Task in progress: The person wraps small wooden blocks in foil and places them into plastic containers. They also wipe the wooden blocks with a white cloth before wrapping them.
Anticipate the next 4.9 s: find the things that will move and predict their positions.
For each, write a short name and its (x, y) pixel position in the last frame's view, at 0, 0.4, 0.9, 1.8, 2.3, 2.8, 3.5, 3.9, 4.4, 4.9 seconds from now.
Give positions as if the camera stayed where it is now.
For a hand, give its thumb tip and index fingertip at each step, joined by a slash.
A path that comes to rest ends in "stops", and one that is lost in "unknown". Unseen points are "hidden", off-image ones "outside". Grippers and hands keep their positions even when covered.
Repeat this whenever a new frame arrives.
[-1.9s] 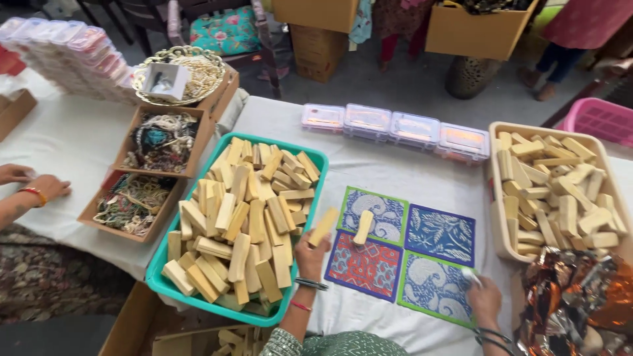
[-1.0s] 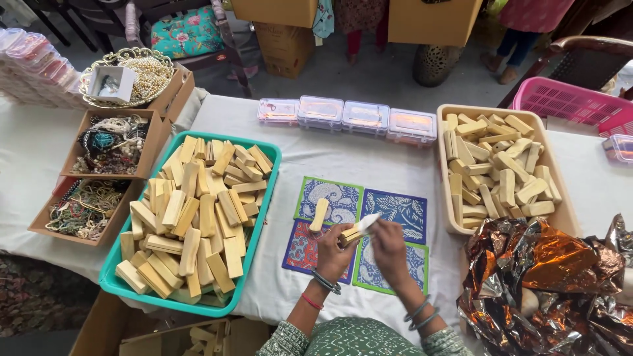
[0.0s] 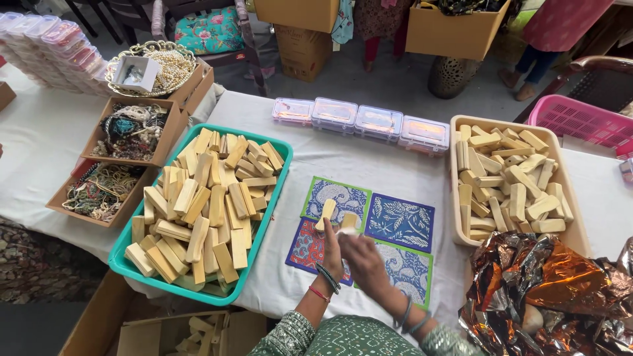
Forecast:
grooved wooden block: (347, 224) (341, 235) (360, 230) (379, 227) (381, 235) (367, 236) (389, 228) (381, 219) (374, 218) (375, 209)
white cloth: (347, 233) (365, 232) (361, 217) (403, 230) (408, 229) (371, 222) (407, 220) (393, 223) (366, 231) (370, 216)
left hand: (325, 221)/(351, 228) (329, 222)/(345, 229) (359, 227)/(363, 239) (369, 240)/(366, 232) (374, 239)/(375, 237) (373, 239)/(368, 234) (377, 238)/(380, 235) (383, 225)/(382, 219) (361, 221)/(373, 220) (355, 215)/(374, 218)
right hand: (349, 257)/(343, 243) (368, 249)/(366, 238) (369, 215)/(364, 211) (394, 232)/(395, 224) (401, 232)/(399, 225) (377, 230)/(374, 223) (415, 215)/(407, 206) (385, 221)/(386, 226) (364, 252)/(363, 239) (367, 234)/(368, 225)

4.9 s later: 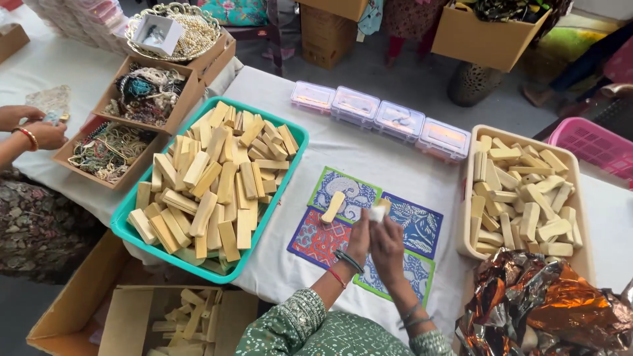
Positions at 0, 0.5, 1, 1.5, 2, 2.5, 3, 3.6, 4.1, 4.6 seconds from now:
grooved wooden block: (382, 207) (381, 224) (388, 223) (378, 223) (387, 224) (364, 230) (361, 225) (391, 242) (370, 240) (364, 245)
white cloth: (377, 214) (399, 218) (405, 210) (400, 234) (407, 216) (385, 248) (363, 242) (407, 228) (391, 257) (398, 254)
left hand: (361, 210)/(378, 216) (365, 213)/(382, 207) (393, 231)/(395, 216) (378, 217)/(379, 210) (389, 227)/(388, 216) (355, 213)/(368, 217) (353, 218)/(367, 221) (388, 256)/(392, 241) (356, 235)/(358, 239) (350, 245)/(351, 246)
right hand: (372, 230)/(374, 222) (400, 214)/(401, 206) (406, 205)/(406, 202) (406, 227)/(405, 220) (413, 202)/(406, 205) (386, 256)/(386, 235) (360, 256)/(362, 238) (406, 227)/(407, 219) (397, 259)/(404, 244) (407, 258)/(410, 249)

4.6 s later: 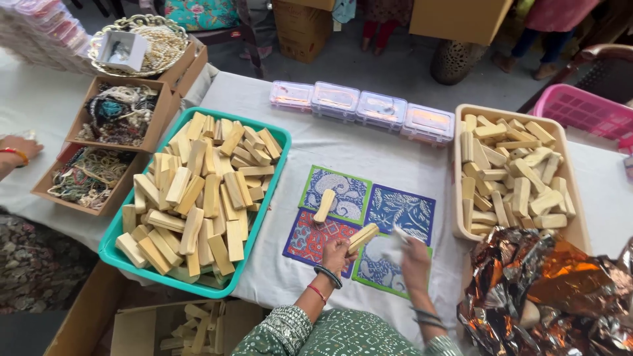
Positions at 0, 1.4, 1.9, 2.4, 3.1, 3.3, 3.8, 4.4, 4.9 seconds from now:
grooved wooden block: (362, 238) (340, 215) (337, 216) (332, 225) (324, 237) (327, 231) stops
pale curved wooden block: (323, 206) (323, 206) (328, 207) (316, 214) (311, 222) (315, 222) (309, 228) stops
white cloth: (396, 244) (423, 280) (438, 278) stops
silver and copper foil sheet: hidden hidden hidden hidden hidden hidden (519, 299) (458, 264) (390, 226)
right hand: (406, 247)/(408, 238) (418, 276)/(434, 260) (323, 206)/(347, 191) (320, 231)/(328, 210) (415, 282)/(422, 271) (529, 310)/(541, 306) (537, 308)/(541, 306) (502, 279)/(497, 272) (417, 254)/(412, 257)

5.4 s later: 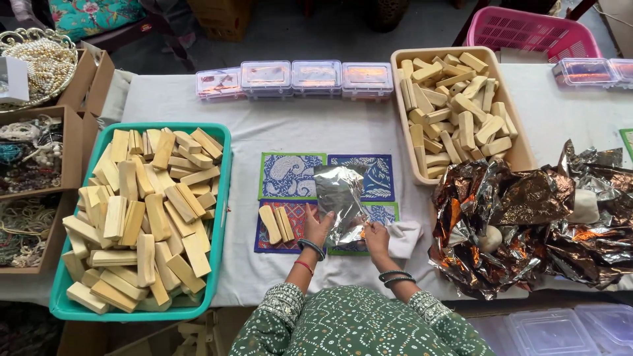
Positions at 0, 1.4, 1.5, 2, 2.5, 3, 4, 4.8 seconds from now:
pale curved wooden block: (270, 224) (270, 224) (270, 224) (269, 223) (317, 181) (323, 185) (332, 185) (340, 186)
left hand: (332, 212)/(305, 202) (343, 239)/(339, 214) (346, 240)/(339, 215) (349, 237)/(348, 217) (343, 241)/(344, 219) (343, 241)/(345, 218) (341, 237)/(352, 217) (328, 199)/(333, 185)
right hand: (365, 222)/(362, 227) (330, 196)/(330, 181) (319, 199)/(320, 188) (262, 226)/(265, 202) (322, 191)/(314, 173) (331, 192)/(323, 178) (342, 177)/(343, 175) (351, 196)/(348, 188)

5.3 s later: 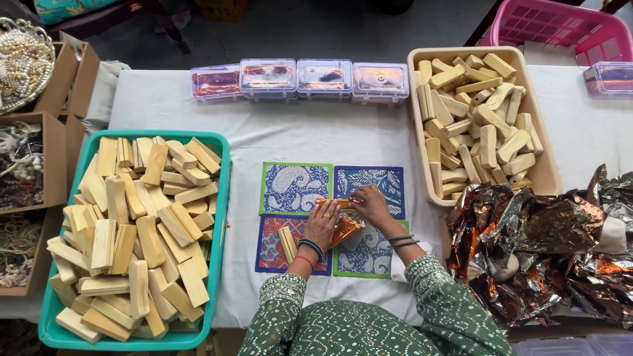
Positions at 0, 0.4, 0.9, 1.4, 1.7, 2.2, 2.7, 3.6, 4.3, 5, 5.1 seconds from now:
silver and copper foil sheet: (342, 220) (342, 223) (337, 229) (335, 226) (332, 226) (330, 228) (327, 229) (325, 227) (331, 223) stops
left hand: (331, 222)/(338, 203) (334, 229)/(337, 207) (354, 267)/(354, 244) (353, 273)/(356, 249) (352, 275)/(357, 248) stops
right hand: (349, 204)/(351, 196) (347, 208)/(349, 200) (347, 211)/(346, 200) (345, 212)/(347, 201) (346, 214)/(346, 202) (346, 219)/(346, 211) (347, 224)/(345, 216) (340, 222)/(338, 207) (345, 207)/(339, 192) (344, 208)/(342, 198) (342, 210)/(342, 200)

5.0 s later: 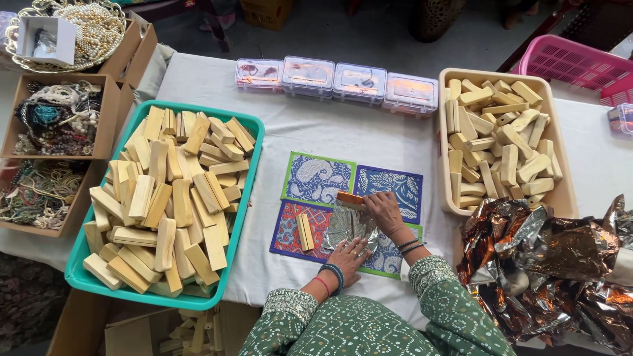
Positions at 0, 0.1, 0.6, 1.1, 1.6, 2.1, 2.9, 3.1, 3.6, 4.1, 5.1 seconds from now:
pale curved wooden block: (353, 200) (353, 200) (353, 198) (356, 201) (351, 201) (351, 201) (348, 204) (347, 206) (346, 216) stops
left hand: (359, 277)/(370, 250) (359, 277)/(370, 250) (364, 274)/(368, 251) (349, 198)/(348, 196) (353, 228)/(354, 210) (352, 231)/(351, 211) (367, 280)/(369, 253) (367, 281)/(370, 253) (364, 283)/(370, 253) (342, 206)/(329, 206) (360, 266)/(359, 245)
right hand: (364, 206)/(364, 196) (363, 208)/(364, 199) (362, 204)/(365, 197) (366, 206)/(366, 199) (359, 214)/(361, 208) (361, 206)/(363, 199) (357, 214)/(357, 200) (357, 216)/(358, 205) (356, 228)/(355, 215) (360, 226)/(358, 212) (359, 229)/(361, 216)

